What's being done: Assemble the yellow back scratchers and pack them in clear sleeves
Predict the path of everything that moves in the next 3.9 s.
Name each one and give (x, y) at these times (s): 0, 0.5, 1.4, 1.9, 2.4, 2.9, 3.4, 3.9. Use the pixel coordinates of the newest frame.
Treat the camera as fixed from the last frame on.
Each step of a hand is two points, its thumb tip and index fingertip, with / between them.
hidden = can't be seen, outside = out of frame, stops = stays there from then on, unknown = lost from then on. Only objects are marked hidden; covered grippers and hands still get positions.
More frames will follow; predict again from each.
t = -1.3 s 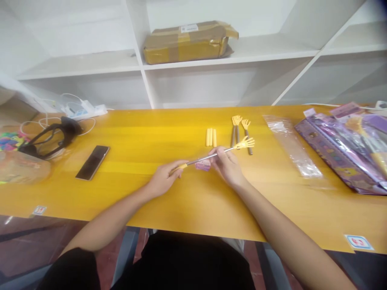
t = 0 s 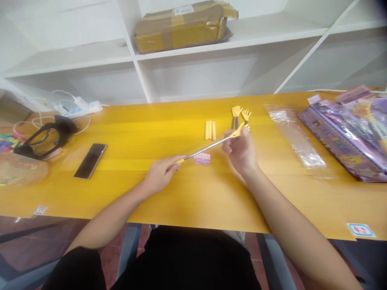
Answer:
telescopic metal back scratcher with yellow claw: (218, 143) (218, 156) (213, 160) (211, 162) (210, 165) (205, 173) (204, 174) (199, 135)
yellow handle grip: (175, 164) (178, 166) (177, 169) (177, 170) (179, 173) (183, 178) (185, 178) (173, 142)
left hand: (179, 165)/(185, 157) (180, 168)/(187, 161) (181, 171)/(188, 165) (182, 172)/(187, 166) (184, 174)/(189, 168) (188, 179)/(192, 174) (189, 180)/(194, 175) (182, 143)/(181, 138)
right hand: (242, 127)/(227, 137) (236, 130)/(235, 137) (224, 137)/(224, 145) (223, 139)/(222, 147) (218, 142)/(218, 151) (204, 151)/(204, 161) (201, 152)/(201, 161) (210, 113)/(214, 121)

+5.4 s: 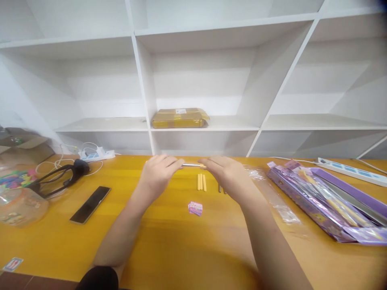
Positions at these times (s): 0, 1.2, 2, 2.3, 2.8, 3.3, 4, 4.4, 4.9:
telescopic metal back scratcher with yellow claw: (195, 165) (207, 151) (220, 150) (215, 144) (215, 143) (220, 142) (199, 158) (197, 168) (202, 149)
yellow handle grip: (174, 165) (110, 144) (116, 147) (121, 136) (115, 138) (118, 138) (169, 157) (165, 170) (125, 150)
left hand: (178, 165)/(181, 164) (124, 144)/(127, 142) (130, 147)/(130, 148) (112, 135)/(111, 133) (105, 134)/(109, 135) (110, 134)/(114, 137) (171, 155)/(172, 156) (177, 159)/(174, 171) (137, 144)/(130, 159)
right hand: (210, 167)/(200, 164) (287, 161)/(280, 156) (314, 155)/(313, 158) (300, 141)/(299, 152) (310, 145)/(305, 145) (317, 138)/(315, 145) (207, 155)/(213, 166) (206, 160)/(208, 178) (255, 143)/(256, 163)

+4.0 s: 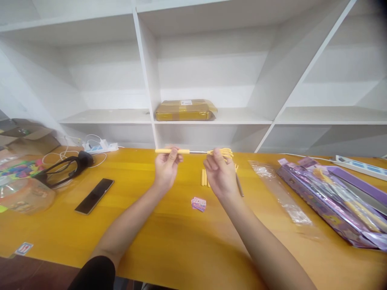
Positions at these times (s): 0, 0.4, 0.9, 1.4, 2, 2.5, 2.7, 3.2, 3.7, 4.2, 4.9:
telescopic metal back scratcher with yellow claw: (206, 152) (203, 163) (209, 142) (231, 142) (233, 142) (234, 144) (236, 145) (234, 145) (207, 158) (207, 165) (204, 168)
yellow handle grip: (172, 151) (167, 165) (126, 143) (114, 140) (117, 141) (119, 143) (121, 143) (121, 143) (173, 157) (173, 164) (169, 167)
left hand: (175, 148)/(175, 150) (181, 153)/(177, 166) (138, 136)/(131, 151) (122, 129)/(115, 146) (110, 126)/(113, 147) (113, 128)/(115, 146) (119, 129)/(115, 146) (119, 128)/(114, 145) (183, 150)/(174, 163) (179, 156)/(171, 167) (183, 157)/(177, 170)
right hand: (215, 149)/(221, 162) (213, 155)/(214, 174) (270, 136)/(268, 159) (333, 145)/(341, 158) (339, 145)/(345, 156) (340, 146)/(344, 158) (341, 145)/(344, 161) (345, 145)/(347, 162) (211, 151)/(212, 170) (221, 156)/(217, 176) (214, 159)/(212, 179)

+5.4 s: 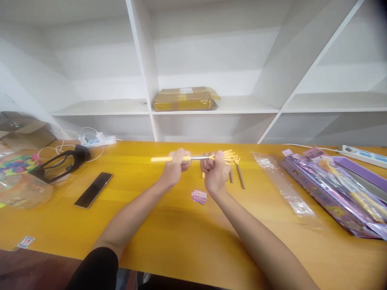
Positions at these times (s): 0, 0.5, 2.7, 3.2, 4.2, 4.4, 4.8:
telescopic metal back scratcher with yellow claw: (207, 158) (223, 137) (199, 180) (212, 179) (208, 179) (208, 180) (203, 177)
yellow handle grip: (171, 159) (118, 135) (174, 201) (207, 208) (204, 204) (203, 205) (199, 203)
left hand: (185, 147)/(177, 163) (132, 124)/(126, 140) (194, 179)/(189, 193) (201, 191)/(208, 192) (210, 194)/(208, 200) (209, 193)/(208, 200) (202, 187)/(203, 195)
right hand: (222, 147)/(217, 168) (307, 133)/(318, 142) (207, 174)/(200, 187) (212, 168)/(210, 183) (278, 174)/(286, 174) (284, 176)/(287, 175) (291, 171)/(291, 172)

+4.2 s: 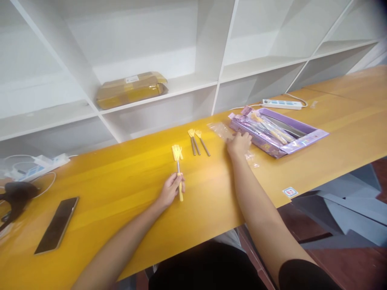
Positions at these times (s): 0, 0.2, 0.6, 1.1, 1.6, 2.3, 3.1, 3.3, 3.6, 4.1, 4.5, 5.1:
telescopic metal back scratcher with yellow claw: (178, 164) (178, 164) (173, 164) (151, 167) (164, 194) (183, 152) (157, 186) (157, 186) (158, 183) (139, 180) (136, 181) (129, 182)
yellow handle grip: (180, 187) (180, 187) (176, 187) (151, 190) (161, 216) (167, 201) (173, 186) (173, 186) (172, 184) (160, 182) (157, 183) (151, 185)
clear plastic sleeve: (233, 143) (232, 144) (230, 141) (171, 158) (168, 177) (137, 177) (134, 184) (138, 185) (141, 185) (129, 181) (133, 182) (126, 181)
left hand: (182, 175)/(183, 181) (181, 175)/(183, 182) (174, 172)/(178, 180) (152, 177)/(155, 171) (170, 198)/(172, 201) (144, 183)/(147, 187) (131, 180)/(134, 184) (137, 181)/(139, 184) (151, 185)/(151, 186) (132, 178)/(132, 181) (151, 184)/(152, 186) (135, 178)/(135, 181)
right hand: (229, 138)/(234, 136) (232, 138)/(234, 136) (235, 133)/(235, 133) (169, 152)/(175, 156) (180, 167)/(174, 178) (180, 160)/(179, 163) (164, 186)/(165, 189) (163, 186)/(164, 188) (163, 186)/(164, 185) (164, 182)/(167, 188) (162, 187)/(163, 189) (162, 187)/(166, 194)

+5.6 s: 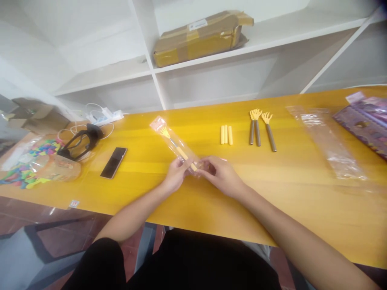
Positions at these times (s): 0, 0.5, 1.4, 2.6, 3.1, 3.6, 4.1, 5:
telescopic metal back scratcher with yellow claw: (172, 140) (173, 138) (180, 139) (187, 138) (189, 138) stops
yellow handle grip: (186, 159) (184, 155) (192, 158) (197, 161) (199, 165) (198, 162) stops
clear plastic sleeve: (176, 146) (177, 145) (180, 139) (187, 141) (191, 144) (191, 141) (189, 141) (191, 138)
left hand: (192, 159)/(192, 162) (190, 155)/(190, 155) (202, 170)/(202, 166) (203, 173)/(197, 186) (199, 175)/(196, 186) (204, 175)/(199, 180) stops
right hand: (197, 170)/(199, 165) (202, 173)/(197, 174) (202, 166)/(204, 160) (202, 169)/(203, 184) (202, 171)/(202, 188) (203, 170)/(202, 183) (203, 169)/(209, 185) (204, 170)/(207, 179)

